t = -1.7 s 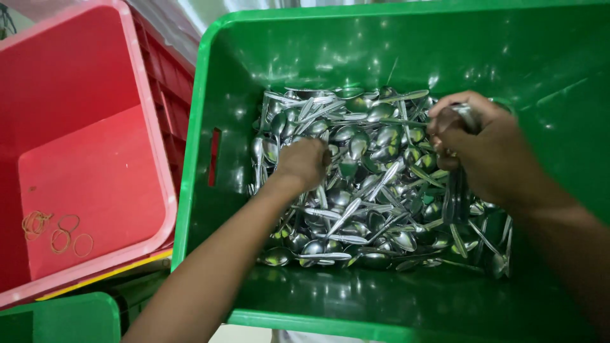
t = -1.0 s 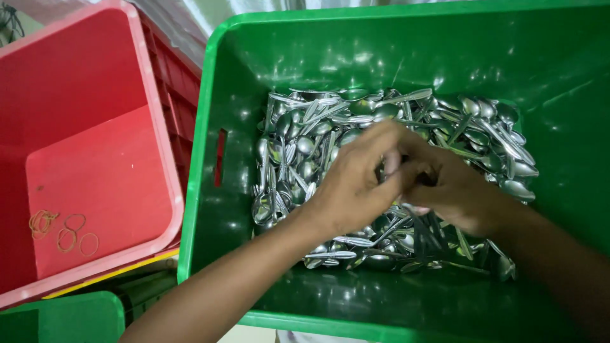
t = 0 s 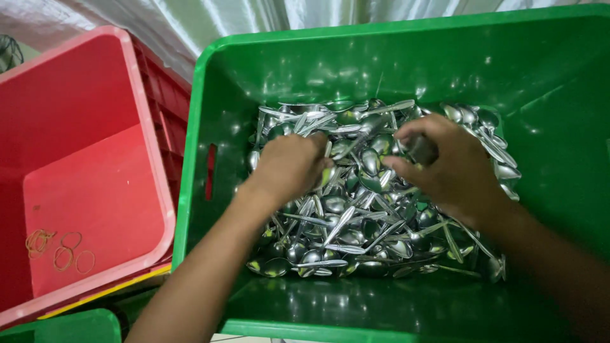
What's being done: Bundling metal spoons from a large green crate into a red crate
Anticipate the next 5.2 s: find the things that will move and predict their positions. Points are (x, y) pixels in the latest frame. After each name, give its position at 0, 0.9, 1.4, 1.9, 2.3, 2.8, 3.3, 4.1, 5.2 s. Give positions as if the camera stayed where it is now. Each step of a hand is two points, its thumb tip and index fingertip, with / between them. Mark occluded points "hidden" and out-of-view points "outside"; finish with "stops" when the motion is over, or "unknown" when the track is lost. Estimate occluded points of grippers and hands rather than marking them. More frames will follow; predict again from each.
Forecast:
bunch of metal spoons: (421, 157) (410, 195) (415, 174) (398, 205) (446, 161) (431, 137) (461, 155) (433, 142) (445, 164)
metal spoon: (348, 148) (364, 187) (391, 195) (374, 228) (415, 172) hidden hidden hidden hidden
left hand: (328, 166)/(315, 164) (363, 143)/(362, 153) (361, 151)/(362, 167) (395, 179)/(383, 138) (339, 185)/(360, 173) (407, 145)/(403, 151) (340, 161)/(367, 145) (402, 140)/(406, 143) (385, 141)/(391, 142)
right hand: (389, 166)/(398, 143) (378, 164)/(376, 163) (412, 128)/(405, 121) (393, 149)/(389, 148) (457, 93)/(454, 103) (406, 160)/(416, 114) (447, 107)/(451, 95) (402, 166)/(420, 122) (422, 153)/(420, 132)

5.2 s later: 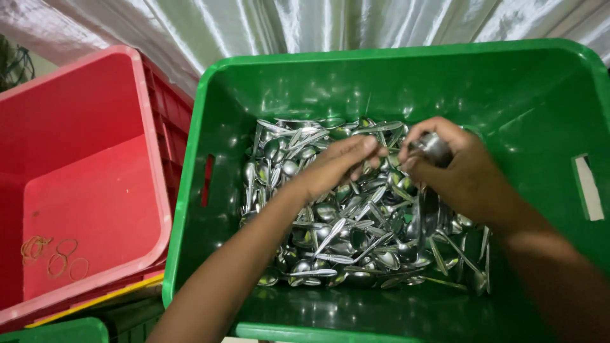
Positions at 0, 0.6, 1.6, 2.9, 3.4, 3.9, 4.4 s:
bunch of metal spoons: (429, 181) (409, 175) (451, 176) (433, 162) (449, 177) (445, 177) (451, 155)
metal spoon: hidden hidden hidden hidden hidden (360, 137) (427, 130)
left hand: (374, 158)/(381, 160) (368, 156)/(368, 172) (345, 177)/(351, 179) (371, 162)/(364, 162) (376, 190)/(374, 184) (345, 118)/(344, 113) (387, 140)/(396, 148)
right hand: (408, 170)/(406, 151) (380, 192)/(394, 161) (434, 130)/(443, 121) (404, 179)/(414, 154) (444, 148)/(436, 117) (435, 134)/(441, 113) (469, 118)/(494, 94)

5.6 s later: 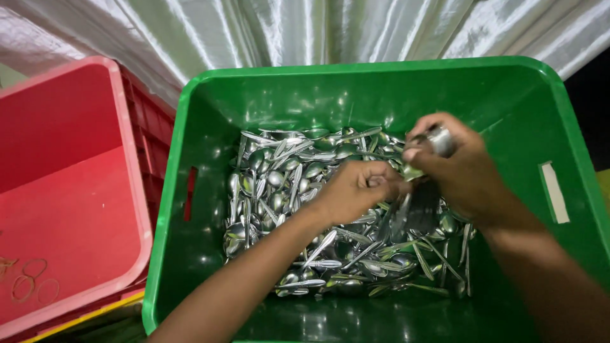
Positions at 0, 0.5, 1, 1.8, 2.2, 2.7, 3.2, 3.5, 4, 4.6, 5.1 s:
bunch of metal spoons: (425, 181) (445, 175) (438, 163) (464, 163) (443, 173) (467, 165) (468, 157) (478, 146) (482, 159) (450, 177) (466, 155)
left hand: (400, 183)/(395, 195) (330, 182)/(319, 186) (396, 189)/(398, 184) (365, 204)/(377, 205) (410, 148)/(409, 152) (351, 186)/(372, 177) (425, 144)/(433, 147) (418, 141)/(407, 159) (375, 175)/(373, 178) (431, 132)/(426, 130) (342, 195)/(327, 168)
right hand: (411, 159)/(415, 140) (440, 133)/(446, 118) (461, 114)/(448, 115) (482, 117)/(486, 96) (418, 154)/(429, 123) (492, 120)/(493, 91) (461, 126)/(471, 95) (502, 121)/(518, 94) (499, 110)/(506, 90) (452, 127)/(445, 116) (503, 102)/(486, 104)

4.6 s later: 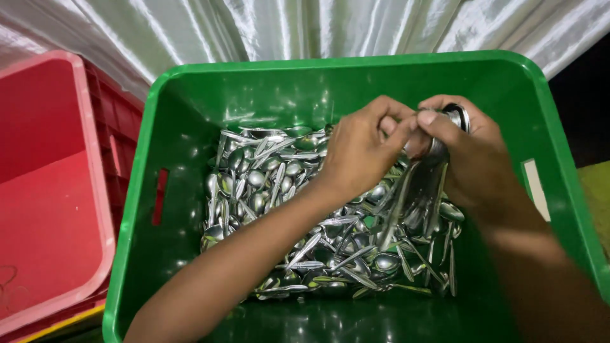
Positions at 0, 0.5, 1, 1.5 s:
bunch of metal spoons: (429, 171) (447, 148) (414, 176) (424, 173)
left hand: (409, 124)/(403, 123) (325, 191)/(310, 163) (351, 151)/(354, 146) (395, 131)/(383, 123)
right hand: (430, 118)/(424, 107) (483, 92)/(466, 94) (392, 144)/(391, 132) (428, 123)/(418, 107)

